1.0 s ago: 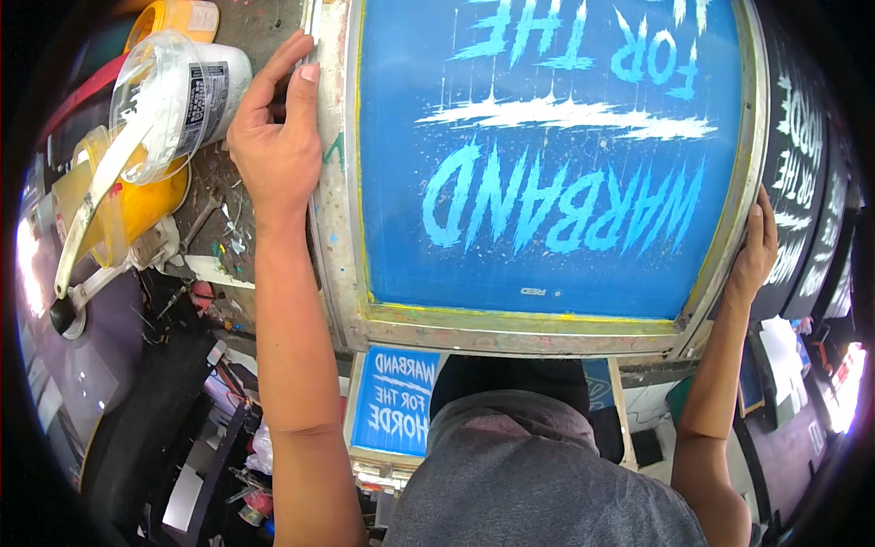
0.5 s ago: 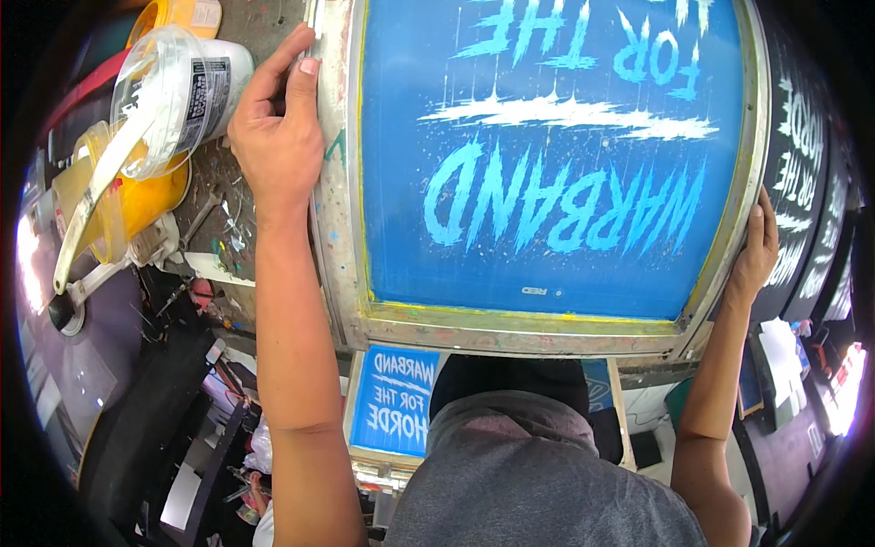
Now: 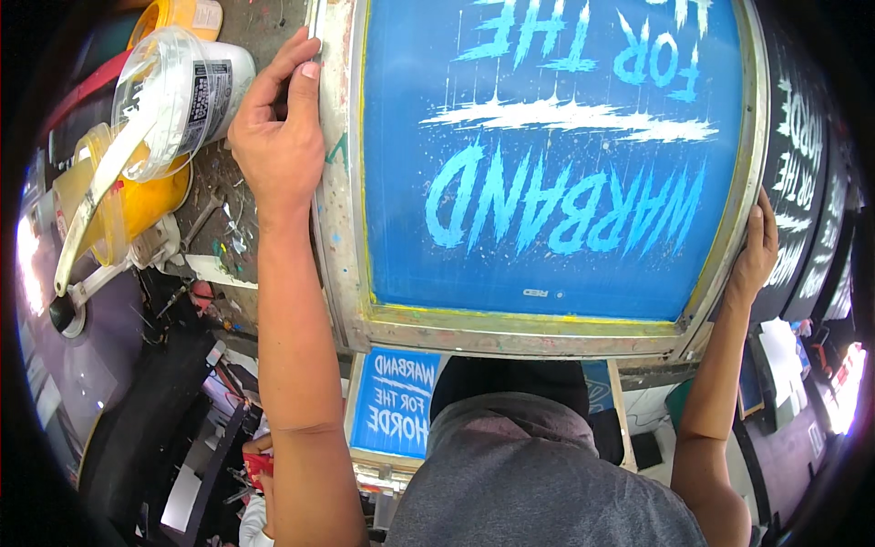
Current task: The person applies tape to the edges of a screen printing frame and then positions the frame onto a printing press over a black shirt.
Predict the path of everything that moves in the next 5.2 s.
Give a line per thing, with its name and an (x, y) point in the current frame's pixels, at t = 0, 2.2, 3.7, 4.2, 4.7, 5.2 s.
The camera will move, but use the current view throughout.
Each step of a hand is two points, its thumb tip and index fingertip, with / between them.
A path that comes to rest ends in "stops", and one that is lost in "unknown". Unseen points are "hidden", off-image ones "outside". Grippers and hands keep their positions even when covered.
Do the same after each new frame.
blue screen printing frame: (547, 123) (571, 39) stops
left hand: (313, 59)/(314, 38) (302, 113)/(292, 101) (299, 119)/(290, 109) stops
right hand: (759, 205)/(756, 185) (748, 233)/(742, 227) stops

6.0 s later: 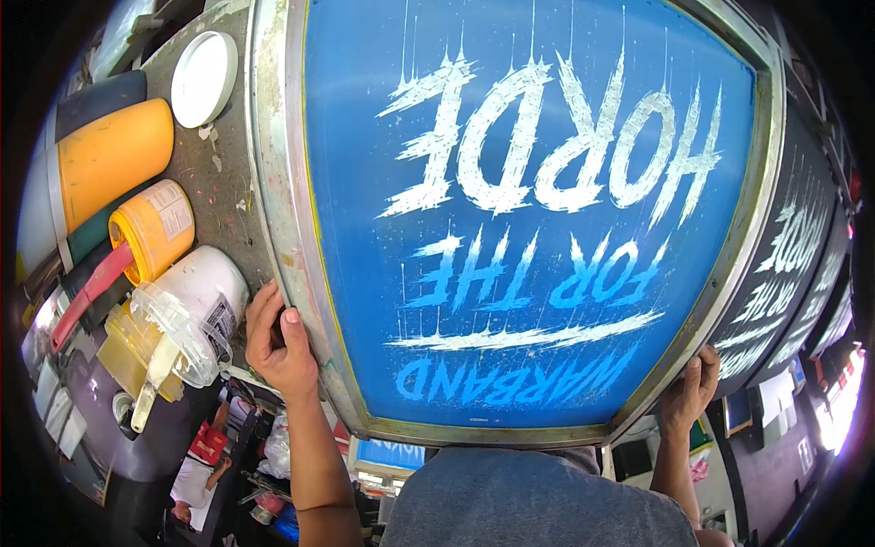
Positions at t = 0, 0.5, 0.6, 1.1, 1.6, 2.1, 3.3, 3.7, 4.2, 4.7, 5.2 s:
blue screen printing frame: (533, 198) (533, 199) (530, 202) (525, 209) (528, 200) (533, 199) (537, 202) (538, 202) (534, 222) (590, 386) (546, 447)
left hand: (289, 307)/(280, 285) (288, 306)/(280, 286) (286, 306)/(279, 286) (285, 306)/(275, 290) (284, 305)/(273, 292) (294, 303)/(288, 286) (300, 296)/(291, 283) (302, 294)/(292, 281) (328, 273)/(295, 250) (333, 449)/(280, 429) (395, 503)/(384, 486)
right hand: (696, 358)/(696, 347) (692, 356)/(692, 347) (692, 357)/(691, 348) (690, 357)/(687, 351) (680, 355)/(679, 347) (676, 352)/(678, 342) (681, 346)/(681, 338) (680, 344)/(680, 336) (681, 323)/(684, 305) (697, 394)/(703, 380) (641, 416)/(650, 405)

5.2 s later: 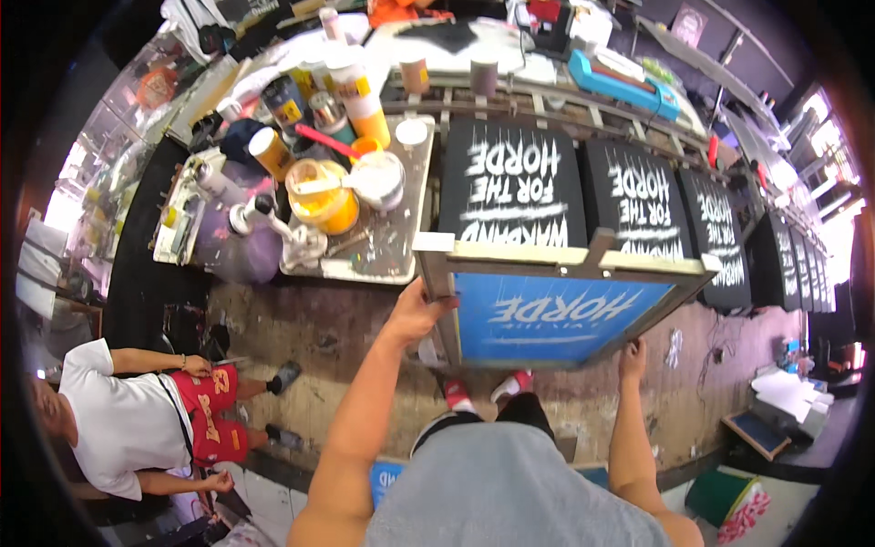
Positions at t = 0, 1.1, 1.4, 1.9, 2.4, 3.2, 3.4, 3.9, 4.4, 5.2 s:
blue screen printing frame: (554, 308) (533, 343) (528, 341) stops
small white card shim: (433, 242) (470, 336) (467, 334) (466, 336) (466, 336) (467, 337) (467, 336) (468, 336) (472, 334) (446, 323)
small white card shim: (711, 263) (600, 351) (596, 347) (592, 347) (590, 345) (588, 345) (586, 344) (584, 343) stops
left hand: (457, 297)/(452, 276) (474, 344)/(481, 327) (466, 341)/(474, 326) (465, 341)/(473, 327) (465, 341)/(473, 327) (465, 342)/(473, 328) (466, 342)/(473, 328) (468, 342)/(474, 328) (471, 340)/(477, 327) (447, 326)/(444, 313)
right hand: (629, 340)/(633, 332) (497, 347)/(493, 334) (491, 347)/(493, 332) (478, 343)/(478, 331) (478, 343)/(480, 340) (477, 344)/(479, 332) (477, 343)/(480, 332) (484, 346)/(482, 328) (482, 344)/(482, 331) (484, 343)/(487, 324)

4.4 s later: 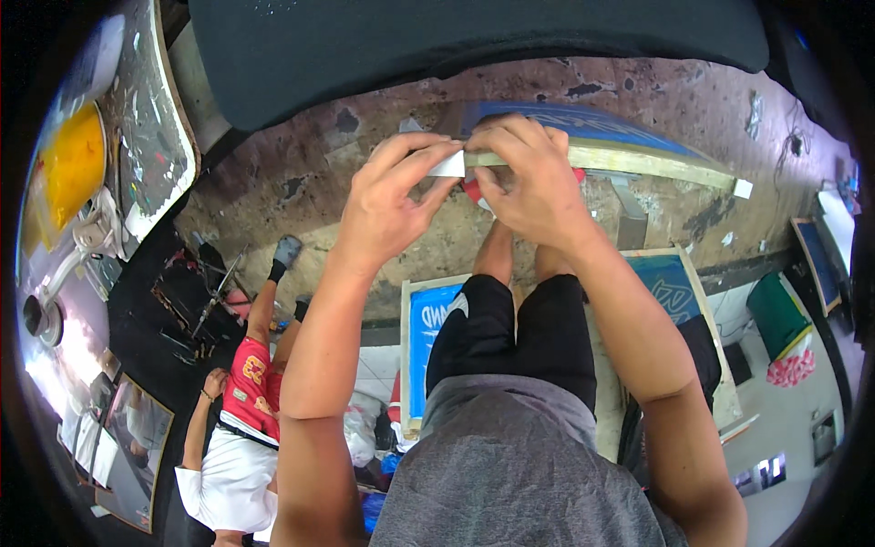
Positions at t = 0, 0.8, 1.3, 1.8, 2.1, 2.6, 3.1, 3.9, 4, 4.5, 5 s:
blue screen printing frame: (588, 137) (587, 132) (576, 133) (351, 110) (277, 139) (290, 115) (290, 115) (290, 115) (290, 115) hidden hidden
small white card shim: (448, 164) (381, 153) (311, 191) (340, 287) (358, 316) (377, 320) (526, 367) (277, 440) (225, 415) (148, 397) (238, 277)
strip of clear tape: hidden (401, 137) (343, 192) (348, 312) hidden hidden hidden hidden hidden (125, 487) (140, 541)
left hand: (453, 176)/(456, 142) (382, 162)/(369, 128) (298, 199)/(300, 170) (329, 294)/(330, 275) (348, 320)/(350, 307) (373, 326)/(371, 314) (521, 363)/(524, 347) (290, 461)/(267, 419) (225, 421)/(217, 382) (143, 380)/(151, 364) (213, 240)/(212, 256)
right hand: (485, 172)/(474, 143) (488, 165)/(481, 119) (492, 159)/(467, 127) (265, 153)/(246, 139) (227, 128)/(222, 113) (366, 352)/(354, 310) (541, 363)/(537, 351) (307, 473)/(250, 401) (250, 455)/(191, 382) (182, 450)/(117, 397) (220, 530)/(210, 537)

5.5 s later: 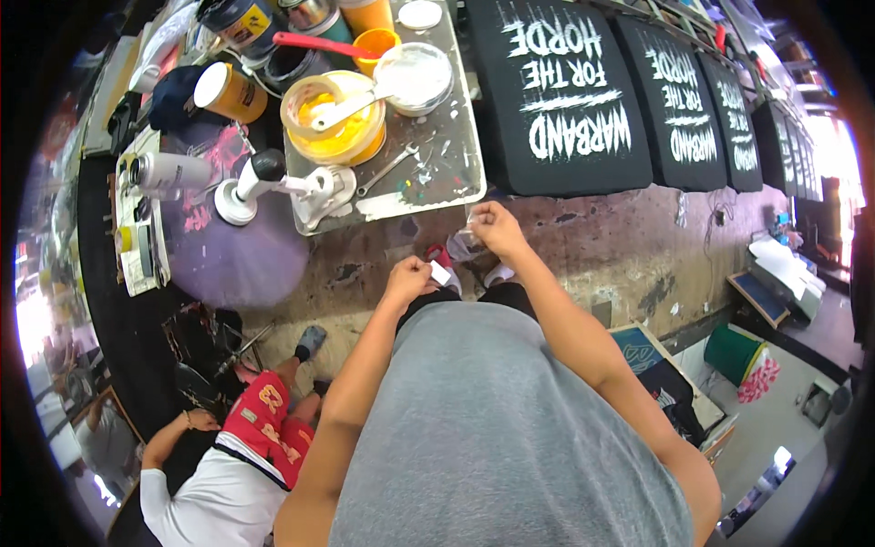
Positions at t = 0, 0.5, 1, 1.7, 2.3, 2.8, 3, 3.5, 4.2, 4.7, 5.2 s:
blue screen printing frame: hidden hidden hidden hidden (485, 193) (441, 232) (443, 231) (442, 230) (442, 228) (446, 226) (452, 231)
small white card shim: (439, 273) (431, 279) (432, 278) (419, 291) (472, 282) hidden hidden hidden (492, 230) (491, 228) (486, 239)
left hand: (430, 264)/(428, 268) (422, 271)/(421, 277) (423, 268)/(421, 275) (410, 282)/(408, 287) (476, 278)/(471, 272) (499, 249)/(497, 234) (497, 247)/(497, 234) (502, 242)/(503, 230) (501, 236)/(497, 232) (505, 237)/(501, 229) (504, 245)/(497, 226)
right hand: (469, 223)/(473, 210) (470, 218)/(470, 205) (465, 218)/(494, 192) (488, 238)/(493, 250) (513, 196)/(518, 186) (520, 244)/(515, 229) (519, 246)/(518, 232) (520, 241)/(519, 227) (520, 238)/(519, 224) (519, 234)/(516, 221) (513, 244)/(511, 229)

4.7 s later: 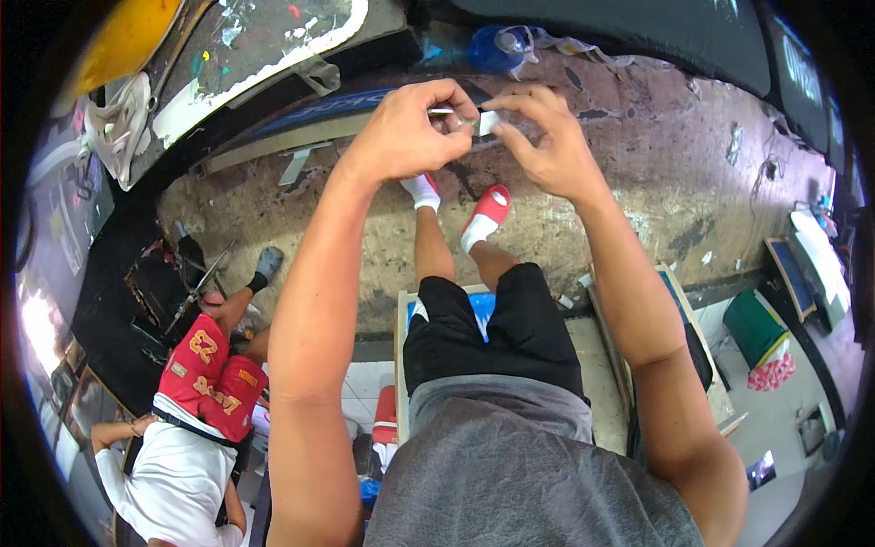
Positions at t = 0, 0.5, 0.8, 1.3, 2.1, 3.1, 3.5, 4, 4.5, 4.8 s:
blue screen printing frame: (335, 116) (346, 123) (340, 121) (441, 44) (396, 30) (396, 30) (396, 30) hidden hidden hidden
small white card shim: (440, 112) (429, 134) (436, 125) (457, 152) (486, 192) (452, 261) (428, 268) (175, 236) hidden hidden
small white card shim: (489, 123) (493, 139) (499, 127) (613, 129) (542, 205) (495, 242) (518, 232) (538, 221) (535, 229) (536, 228)
strip of clear tape: hidden (468, 146) (469, 131) (488, 164) (514, 213) (489, 256) (487, 253) (222, 136) (243, 113) (258, 102)
left hand: (469, 130)/(465, 114) (467, 147)/(454, 108) (466, 141)/(453, 91) (438, 76)/(434, 49) (520, 204)/(521, 185) (481, 258)/(489, 242) (451, 265)/(468, 252) (192, 190)/(165, 153) (227, 162)/(223, 107) (241, 174)/(242, 95)
right hand: (504, 126)/(496, 98) (486, 145)/(483, 115) (499, 133)/(499, 108) (613, 126)/(620, 116) (562, 205)/(556, 186) (493, 256)/(502, 229) (537, 223)/(527, 221) (548, 211)/(540, 206) (545, 219)/(538, 216) (547, 217)/(540, 214)

